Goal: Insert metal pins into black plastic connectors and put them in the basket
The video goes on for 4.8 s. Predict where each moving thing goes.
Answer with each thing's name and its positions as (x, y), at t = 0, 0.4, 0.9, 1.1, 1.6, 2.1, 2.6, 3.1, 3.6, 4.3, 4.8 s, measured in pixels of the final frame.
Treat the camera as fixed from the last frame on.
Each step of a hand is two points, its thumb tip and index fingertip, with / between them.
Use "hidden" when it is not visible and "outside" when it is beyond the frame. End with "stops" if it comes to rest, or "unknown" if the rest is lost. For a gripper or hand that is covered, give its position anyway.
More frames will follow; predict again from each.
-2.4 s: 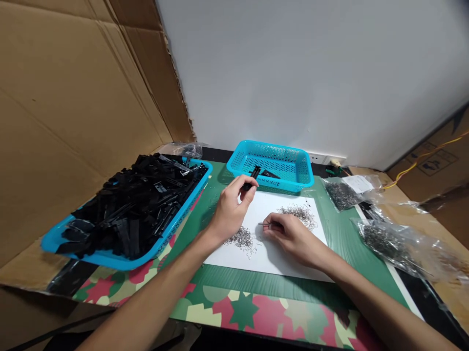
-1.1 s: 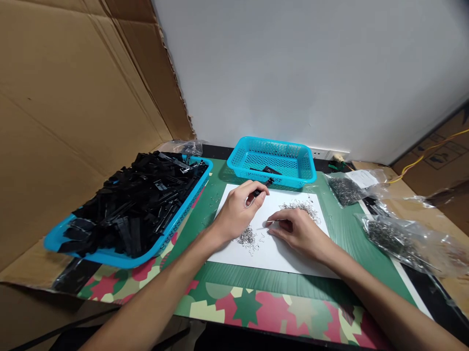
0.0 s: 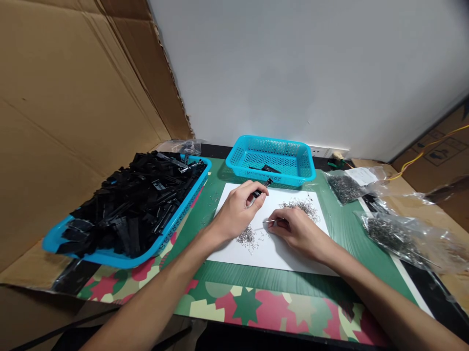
black plastic connector: (260, 189) (266, 202) (273, 195) (273, 194) (272, 195) (277, 192) (280, 195) (286, 201) (278, 204) (286, 218) (285, 226)
thin metal rod tool: (270, 222) hidden hidden hidden hidden (293, 223) (291, 228) (298, 229) (298, 219) (290, 210) (286, 204)
left hand: (266, 195)/(268, 197) (281, 205)/(282, 214) (281, 202)/(273, 211) (281, 204)/(272, 212) (279, 205)/(274, 212) (278, 205)/(271, 188) (280, 211)/(281, 191) (281, 212)/(287, 199) (278, 195)/(278, 219) (280, 218)/(279, 213) (278, 228)/(279, 225)
right hand: (272, 226)/(269, 231) (280, 209)/(277, 211) (282, 207)/(275, 209) (281, 207)/(276, 210) (278, 209)/(275, 211) (294, 206)/(284, 210) (291, 211)/(283, 218) (286, 217)/(284, 225) (291, 208)/(281, 206) (292, 207)/(280, 207) (288, 206)/(290, 204)

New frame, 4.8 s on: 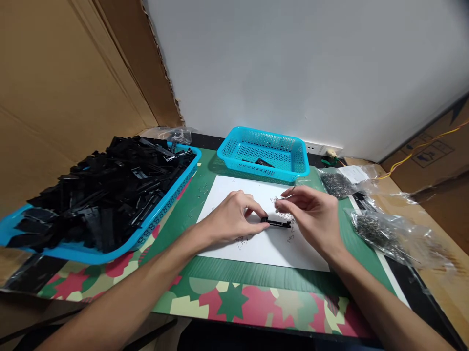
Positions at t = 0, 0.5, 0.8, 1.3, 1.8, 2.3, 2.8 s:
black plastic connector: (276, 222) (272, 221) (268, 221) (267, 218) (278, 214) (277, 201) (272, 185)
thin metal rod tool: (277, 200) (281, 195) (278, 199) (277, 199) (316, 167) hidden hidden
left hand: (268, 225)/(269, 222) (266, 224)/(269, 225) (266, 224)/(267, 227) (266, 222)/(267, 226) (269, 219)/(271, 214) (264, 204)/(272, 199) (262, 190)/(264, 182)
right hand: (280, 202)/(281, 200) (270, 208)/(273, 206) (269, 209)/(273, 208) (268, 210)/(270, 215) (312, 176)/(305, 170) (325, 175)/(322, 186) (317, 177)/(323, 190)

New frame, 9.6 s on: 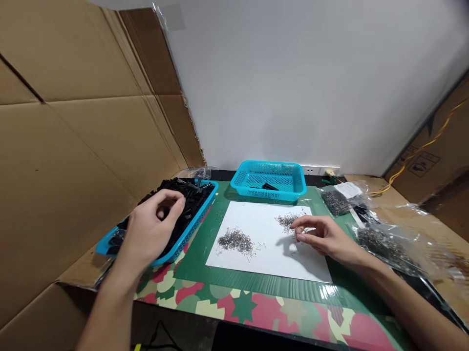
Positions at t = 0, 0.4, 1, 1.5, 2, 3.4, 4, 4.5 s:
black plastic connector: (166, 208) (250, 171) (277, 215) (282, 219) (283, 221) (282, 221) (285, 222) (294, 217)
left hand: (184, 199)/(184, 204) (255, 164)/(249, 168) (286, 217)/(284, 223) (292, 224)/(289, 236) (296, 228)/(300, 233) (296, 226)/(294, 232) (298, 232)/(300, 232) (294, 221)/(293, 223)
right hand: (296, 235)/(294, 233) (300, 236)/(300, 238) (294, 235)/(296, 232) (295, 232)/(293, 229) (304, 234)/(302, 234) (300, 226)/(296, 225) (306, 213)/(307, 217) (312, 206)/(315, 208)

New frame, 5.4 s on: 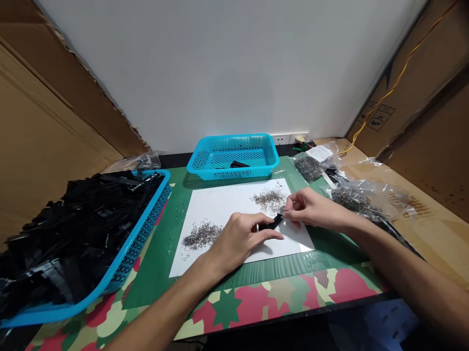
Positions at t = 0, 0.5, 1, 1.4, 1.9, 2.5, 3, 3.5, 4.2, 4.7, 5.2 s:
black plastic connector: (273, 223) (276, 219) (276, 218) (276, 218) (275, 219) (275, 218) (277, 219) (263, 203) (257, 188) (232, 174) (224, 176)
left hand: (281, 236)/(278, 231) (277, 228)/(278, 232) (279, 229)/(278, 233) (280, 228)/(277, 238) (278, 229)/(275, 238) (278, 229)/(272, 240) (280, 228)/(271, 242) (268, 208)/(269, 212) (258, 198)/(262, 193) (235, 182)/(236, 188) (228, 183)/(238, 189)
right hand: (284, 218)/(291, 220) (283, 216)/(288, 221) (283, 214)/(287, 220) (281, 214)/(285, 221) (285, 197)/(285, 209) (278, 195)/(283, 200) (280, 196)/(287, 203) (292, 183)/(288, 190) (282, 219)/(283, 223) (256, 228)/(253, 229) (246, 237)/(244, 241)

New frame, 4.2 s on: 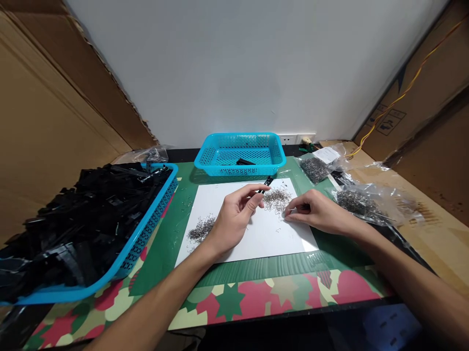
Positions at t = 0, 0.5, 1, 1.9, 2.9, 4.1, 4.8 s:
black plastic connector: (265, 185) (241, 170) (233, 171) (266, 189) (257, 187) (265, 185) (269, 193)
left hand: (265, 194)/(269, 190) (243, 178)/(244, 184) (237, 178)/(245, 185) (263, 192)/(264, 200) (264, 193)/(265, 201) (265, 200)/(268, 178) (267, 205)/(276, 183)
right hand: (286, 217)/(287, 221) (261, 225)/(258, 225) (250, 233)/(248, 236) (269, 197)/(262, 196) (268, 198)/(265, 200) (276, 201)/(268, 209) (271, 207)/(264, 211)

